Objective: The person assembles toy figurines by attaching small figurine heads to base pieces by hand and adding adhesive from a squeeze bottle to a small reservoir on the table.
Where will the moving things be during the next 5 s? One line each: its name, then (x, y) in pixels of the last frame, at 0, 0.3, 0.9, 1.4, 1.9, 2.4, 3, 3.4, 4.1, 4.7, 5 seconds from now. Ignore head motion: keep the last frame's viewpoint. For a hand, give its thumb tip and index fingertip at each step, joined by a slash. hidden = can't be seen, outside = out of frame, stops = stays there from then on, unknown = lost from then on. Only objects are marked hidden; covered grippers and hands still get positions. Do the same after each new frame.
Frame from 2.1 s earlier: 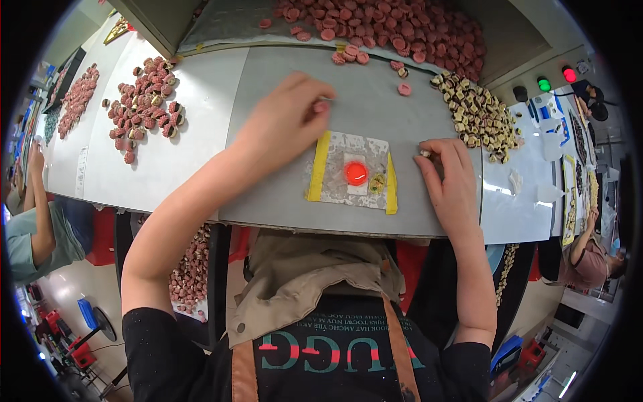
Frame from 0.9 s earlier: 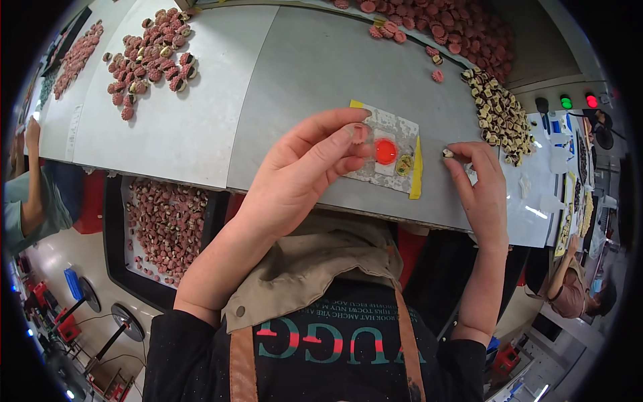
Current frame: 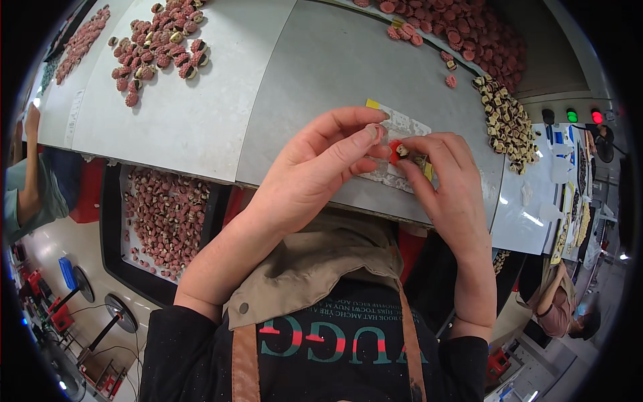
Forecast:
pink berry-shaped cap: (378, 133) (380, 138) (390, 143) (392, 140) (392, 159) (333, 132) (203, 68) stops
cream and brown figurine head: (402, 151) (398, 149) (398, 145) (398, 142) (398, 162) (335, 135) (204, 74) stops
pink berry-shaped cap: (451, 80) (451, 80) (451, 80) (451, 80) (451, 80) (451, 80) (391, 74) (336, 75) (381, 138) (383, 136) (387, 142)
cream and brown figurine head: hidden hidden hidden hidden hidden hidden hidden (464, 134) (414, 154) (399, 148) (411, 153)
left hand: (363, 130)/(378, 113) (362, 131)/(382, 116) (373, 138)/(388, 127) (378, 149)/(386, 127) (395, 175)/(389, 126) (331, 141)/(337, 111) (442, 84)/(444, 74) (352, 86)/(351, 76) (364, 126)/(385, 115) (368, 130)/(385, 114) (370, 133)/(385, 121)
right hand: (413, 162)/(413, 147) (410, 159)/(408, 144) (411, 157)/(410, 138) (395, 158)/(405, 135) (394, 170)/(400, 145) (417, 168)/(422, 142) (466, 100)/(467, 90) (459, 145)/(465, 124) (424, 162)/(424, 144) (408, 160)/(407, 143) (412, 164)/(412, 146)

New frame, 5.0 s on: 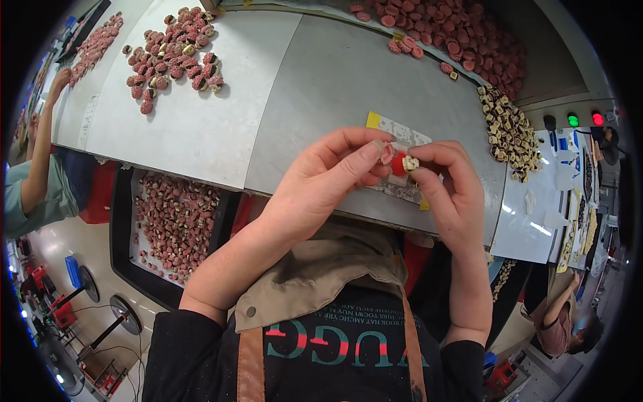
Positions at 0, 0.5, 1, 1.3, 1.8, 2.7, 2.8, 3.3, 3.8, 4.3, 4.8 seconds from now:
pink berry-shaped cap: (387, 153) (394, 159) (394, 171) (398, 173) (230, 72) stops
cream and brown figurine head: (410, 163) (399, 164) (398, 174) (402, 177) (229, 77) stops
pink berry-shaped cap: (446, 67) (446, 67) (446, 67) (446, 67) (446, 67) (342, 112) (353, 114) (383, 141) (374, 142) stops
cream and brown figurine head: (453, 75) (453, 75) (453, 75) (453, 75) (453, 75) (453, 75) (437, 74) (446, 101) (454, 127) (400, 163) (396, 158)
left hand: (370, 144)/(385, 133) (381, 163)/(386, 145) (396, 179)/(392, 139) (397, 189)/(400, 145) (350, 85)/(366, 65) (338, 116)/(342, 103) (343, 114)/(349, 100) (371, 135)/(387, 120) (358, 134)/(384, 121) (358, 135)/(384, 119) (360, 138)/(383, 119)
right hand: (412, 173)/(411, 156) (394, 173)/(401, 156) (396, 183)/(402, 158) (400, 185)/(403, 163) (474, 116)/(477, 100) (442, 86)/(445, 68) (429, 82)/(430, 63) (449, 125)/(457, 120) (463, 137)/(462, 121) (417, 172)/(416, 154) (412, 169)/(407, 154)

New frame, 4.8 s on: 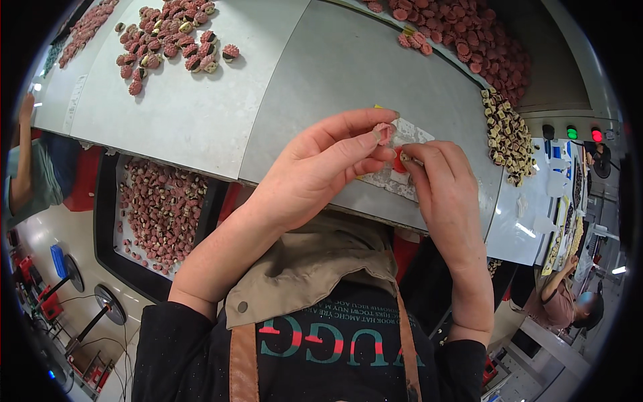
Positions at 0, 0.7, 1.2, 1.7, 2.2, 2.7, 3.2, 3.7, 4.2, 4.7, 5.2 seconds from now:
pink berry-shaped cap: (384, 134) (391, 145) (391, 141) (400, 158) (398, 163) (305, 89) (224, 43) stops
cream and brown figurine head: (405, 156) (420, 155) (398, 145) (404, 163) (404, 165) (307, 93) (223, 49) stops
pink berry-shaped cap: hidden hidden hidden hidden hidden hidden hidden (390, 54) (336, 82) (385, 128) (376, 139)
cream and brown figurine head: hidden hidden hidden hidden hidden hidden hidden hidden (449, 97) (442, 113) (439, 120)
left hand: (368, 132)/(390, 114) (378, 138)/(397, 128) (375, 137)/(395, 126) (393, 154)/(390, 122) (401, 178)/(399, 127) (264, 74)/(276, 50) (418, 67)/(431, 49) (391, 62)/(395, 50) (342, 93)/(349, 74) (370, 121)/(388, 108) (368, 133)/(386, 120)
right hand: (413, 166)/(410, 151) (419, 162)/(420, 148) (401, 154)/(407, 135) (392, 168)/(404, 137) (397, 174)/(405, 150) (477, 135)/(482, 129) (498, 112)/(504, 100) (457, 107)/(463, 85) (454, 105)/(454, 94) (447, 124)/(443, 105) (447, 126)/(449, 116)

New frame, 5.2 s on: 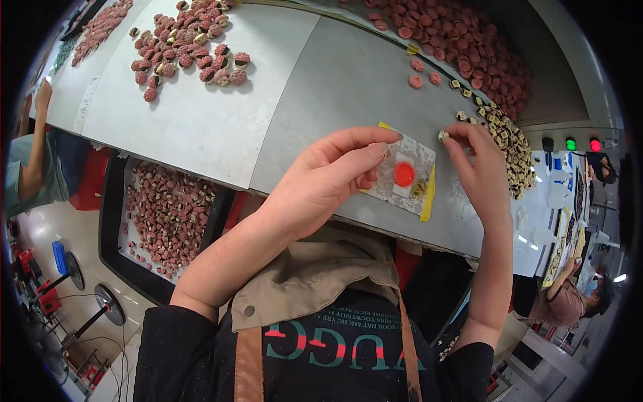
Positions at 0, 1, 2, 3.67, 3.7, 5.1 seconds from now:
pink berry-shaped cap: (383, 154) (376, 149) (399, 162) hidden hidden hidden
cream and brown figurine head: (443, 136) (402, 167) (404, 168) hidden hidden hidden
pink berry-shaped cap: (416, 81) (416, 81) (416, 81) (416, 81) (416, 81) (382, 157)
left hand: (376, 149)/(393, 137) (357, 139)/(374, 127) (389, 167)/(400, 151) (291, 45)/(300, 27) (318, 52)/(327, 34) (373, 147)/(393, 136)
right hand: (451, 142)/(453, 132) (407, 176)/(410, 167) (405, 177)/(407, 162) (482, 162)/(484, 146) (479, 153)/(482, 137) (448, 178)/(448, 164)

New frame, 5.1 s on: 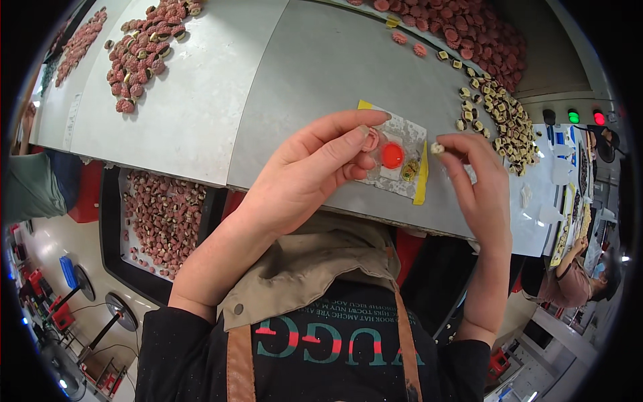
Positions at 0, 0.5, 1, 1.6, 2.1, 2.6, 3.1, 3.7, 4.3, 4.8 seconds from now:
pink berry-shaped cap: (369, 140) (366, 136) (364, 140) (382, 145) (390, 148) (384, 155) (361, 145) hidden hidden hidden
cream and brown figurine head: (437, 149) (416, 151) (394, 154) (390, 149) (395, 152) (387, 158) (359, 149) hidden hidden hidden
pink berry-shaped cap: (399, 38) (399, 38) (399, 38) (399, 38) (399, 38) (399, 38) (399, 38) (399, 38) (335, 100) (367, 137)
cream and brown figurine head: hidden hidden hidden hidden hidden hidden hidden (455, 135) (455, 143) (432, 152)
left hand: (357, 130)/(380, 116) (356, 131)/(375, 113) (346, 126)/(374, 113) (363, 140)/(382, 129) (377, 150)/(384, 130) (375, 150)/(382, 122) (344, 141)/(354, 117) (379, 49)/(384, 32) (338, 102)/(341, 85) (360, 139)/(374, 117)
right hand: (445, 158)/(444, 142) (402, 165)/(397, 149) (405, 165)/(400, 150) (393, 161)/(398, 138) (390, 164)/(404, 141) (383, 171)/(392, 145) (393, 167)/(398, 142) (455, 141)/(463, 134) (456, 156)/(464, 139) (440, 162)/(443, 145)

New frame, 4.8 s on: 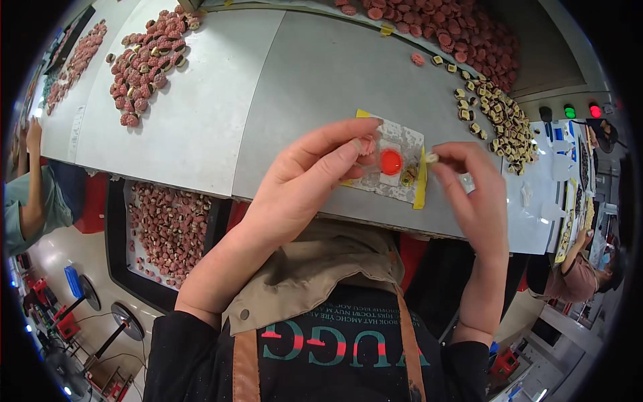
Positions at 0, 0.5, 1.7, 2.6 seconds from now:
pink berry-shaped cap: (366, 147) (364, 153) (380, 158) (375, 169)
cream and brown figurine head: (431, 158) (393, 163) (403, 162) (383, 172)
left hand: (358, 149)/(372, 126) (346, 146)/(366, 126) (364, 151)/(382, 140) (378, 182)/(377, 133)
right hand: (439, 167)/(441, 151) (406, 171)/(400, 156) (407, 171)/(405, 152) (380, 181)/(379, 156)

